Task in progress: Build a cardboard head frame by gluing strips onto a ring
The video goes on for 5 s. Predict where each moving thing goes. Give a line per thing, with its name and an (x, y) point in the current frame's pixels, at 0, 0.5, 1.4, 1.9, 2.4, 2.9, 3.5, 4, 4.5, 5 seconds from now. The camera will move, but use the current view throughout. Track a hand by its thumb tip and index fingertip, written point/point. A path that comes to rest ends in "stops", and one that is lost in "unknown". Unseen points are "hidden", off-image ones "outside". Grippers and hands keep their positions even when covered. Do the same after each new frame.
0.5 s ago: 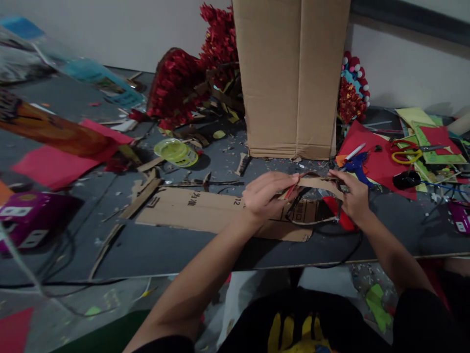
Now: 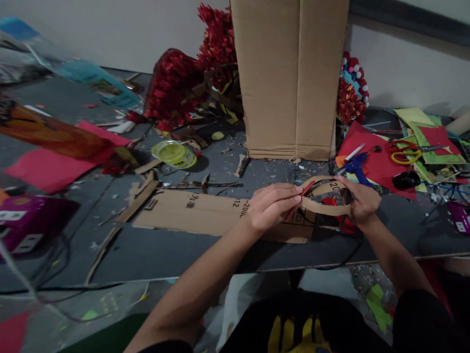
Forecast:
cardboard head frame with dark ring: (325, 204) (317, 211) (294, 206) (293, 208) (296, 204) (298, 205) (300, 202) (296, 191) (297, 194) (297, 195)
narrow cardboard strip: (325, 209) (317, 214) (301, 181) (299, 188) (305, 203) (306, 199) (310, 185) (314, 172) (325, 177) (326, 179)
left hand: (298, 202)/(302, 202) (293, 200)/(294, 203) (275, 186)/(267, 190) (275, 189)/(266, 189) (284, 188)/(278, 193) (285, 185)/(281, 192) (284, 176)/(283, 180) (291, 171)/(290, 166) (303, 182)/(295, 179) (303, 180)/(297, 180)
right hand: (344, 191)/(331, 178) (329, 201)/(325, 190) (329, 226)/(320, 224) (310, 240)/(300, 214) (299, 233)/(303, 227) (301, 234)/(302, 220) (308, 221)/(309, 208) (332, 179)/(327, 181) (330, 182)/(332, 184) (329, 182)/(332, 186)

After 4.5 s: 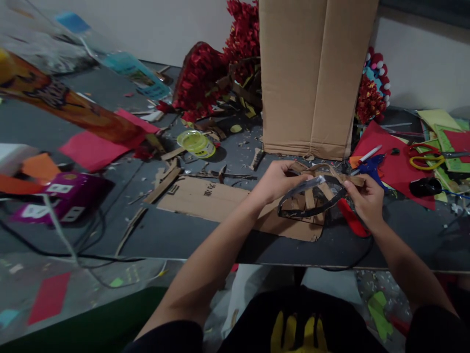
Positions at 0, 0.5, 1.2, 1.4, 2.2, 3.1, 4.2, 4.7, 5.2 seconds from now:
cardboard head frame with dark ring: (310, 192) (310, 192) (312, 193) (311, 192) (310, 190) (307, 189) (311, 186) (308, 182) (294, 162)
narrow cardboard strip: (339, 176) (340, 179) (340, 185) (339, 182) (338, 182) (336, 181) (335, 179) (336, 178) (329, 181)
left hand: (318, 180)/(308, 177) (317, 178)/(310, 178) (318, 182)/(312, 180) (319, 182)/(310, 181) (315, 181)/(311, 177) (317, 178)/(307, 178) (309, 161)/(306, 172) (305, 159)/(299, 171) (277, 139)/(278, 155)
right hand: (344, 182)/(346, 185) (343, 182)/(345, 187) (339, 191)/(337, 187) (342, 183)/(340, 181) (344, 181)/(342, 180) (342, 184)/(340, 180) (344, 181)/(340, 177) (346, 179)/(343, 177) (337, 183)/(336, 175)

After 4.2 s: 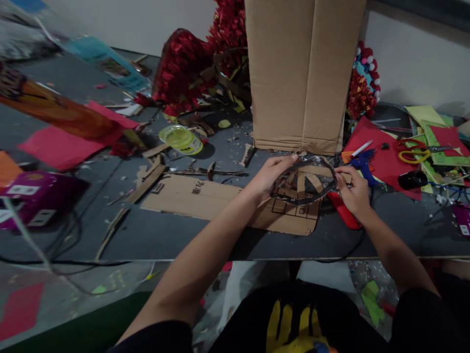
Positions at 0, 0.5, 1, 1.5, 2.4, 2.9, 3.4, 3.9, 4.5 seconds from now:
cardboard head frame with dark ring: (303, 181) (300, 177) (286, 157) (302, 159) (300, 170) (304, 176) stops
blue hot glue gun: (362, 162) (362, 162) (362, 162) (363, 163) (359, 161) (339, 169) stops
left hand: (301, 156)/(298, 167) (297, 154)/(291, 166) (267, 134)/(270, 150) (280, 143)/(280, 161) (286, 146)/(275, 165) (293, 153)/(284, 171) stops
right hand: (336, 175)/(333, 172) (338, 174)/(335, 172) (329, 178)/(328, 170) (361, 172)/(371, 168) (374, 160)/(348, 176) (354, 167)/(336, 187) (353, 171)/(341, 188) (353, 171)/(339, 187) (352, 171)/(333, 186)

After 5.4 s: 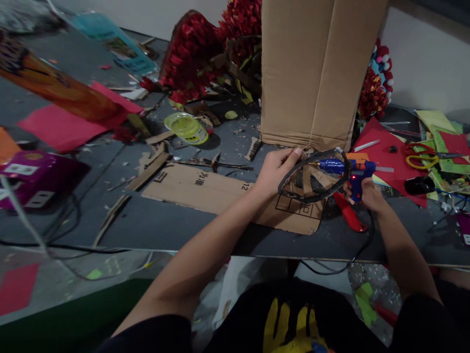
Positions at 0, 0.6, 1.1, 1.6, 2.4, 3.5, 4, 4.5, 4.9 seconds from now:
cardboard head frame with dark ring: (312, 176) (312, 176) (311, 173) (305, 164) (303, 162) (307, 165) (324, 165) (310, 181) (310, 181)
narrow cardboard strip: (332, 180) (332, 180) (332, 180) (332, 180) (332, 180) (356, 162) (339, 171) (335, 172) (335, 172)
blue hot glue gun: (351, 172) (352, 171) (352, 171) (391, 147) hidden (384, 161) stops
left hand: (301, 150)/(291, 168) (302, 147)/(291, 166) (301, 146)/(290, 165) (292, 139)/(281, 160) (290, 139)/(280, 160) (292, 140)/(281, 161) (307, 150)/(292, 171) stops
right hand: (366, 177)/(341, 185) (368, 178)/(341, 183) (357, 178)/(347, 186) (395, 153)/(388, 151) unknown

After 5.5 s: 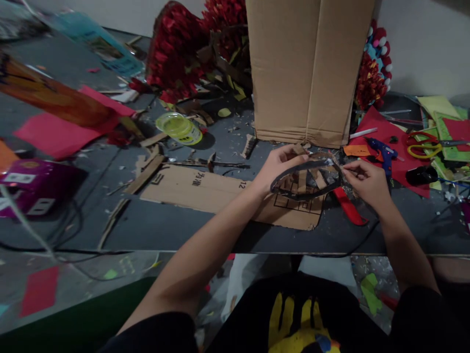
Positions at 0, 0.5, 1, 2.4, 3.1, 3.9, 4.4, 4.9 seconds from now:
cardboard head frame with dark ring: (306, 176) (305, 175) (304, 174) (319, 184) (323, 182) (322, 180) (322, 186) (328, 190)
narrow cardboard strip: (328, 161) (327, 162) (324, 164) (331, 157) (334, 157) (332, 163) (332, 171) (331, 179)
left hand: (312, 155)/(304, 160) (315, 163)/(302, 167) (311, 161)/(297, 168) (305, 159)/(305, 155) (319, 168)/(312, 164) (321, 170)/(317, 158) (309, 166)/(315, 159) (311, 170)/(320, 163)
right hand: (342, 172)/(342, 171) (342, 172)/(341, 171) (343, 171)/(343, 167) (347, 176)/(354, 174) (348, 171)/(353, 175) (346, 176)/(354, 183) (347, 178)/(350, 188) (346, 182)/(351, 192)

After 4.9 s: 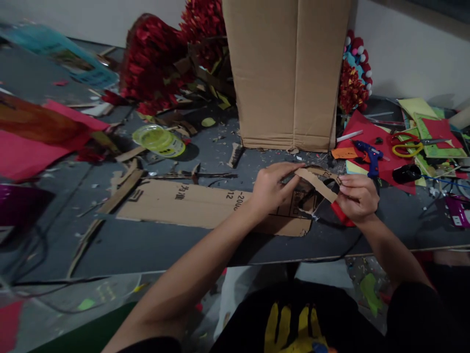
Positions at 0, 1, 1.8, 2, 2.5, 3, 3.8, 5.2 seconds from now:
cardboard head frame with dark ring: (317, 194) (316, 193) (314, 187) (314, 185) (314, 184) (318, 186) (310, 184) (311, 190)
narrow cardboard strip: (317, 183) (321, 171) (320, 169) (324, 168) (324, 166) (326, 162) (321, 163) (318, 176)
left hand: (299, 175)/(307, 167) (300, 176)/(305, 165) (297, 168)/(299, 164) (299, 169)/(300, 165) (299, 168)/(300, 167) (302, 173)/(300, 168) (297, 166)/(297, 165) (293, 169)/(297, 164)
right hand: (333, 185)/(338, 195) (329, 206)/(330, 220) (334, 180)/(342, 187) (335, 177)/(343, 183) (335, 177)/(342, 182) (338, 172)/(347, 176) (332, 177)/(340, 180) (333, 184)/(339, 192)

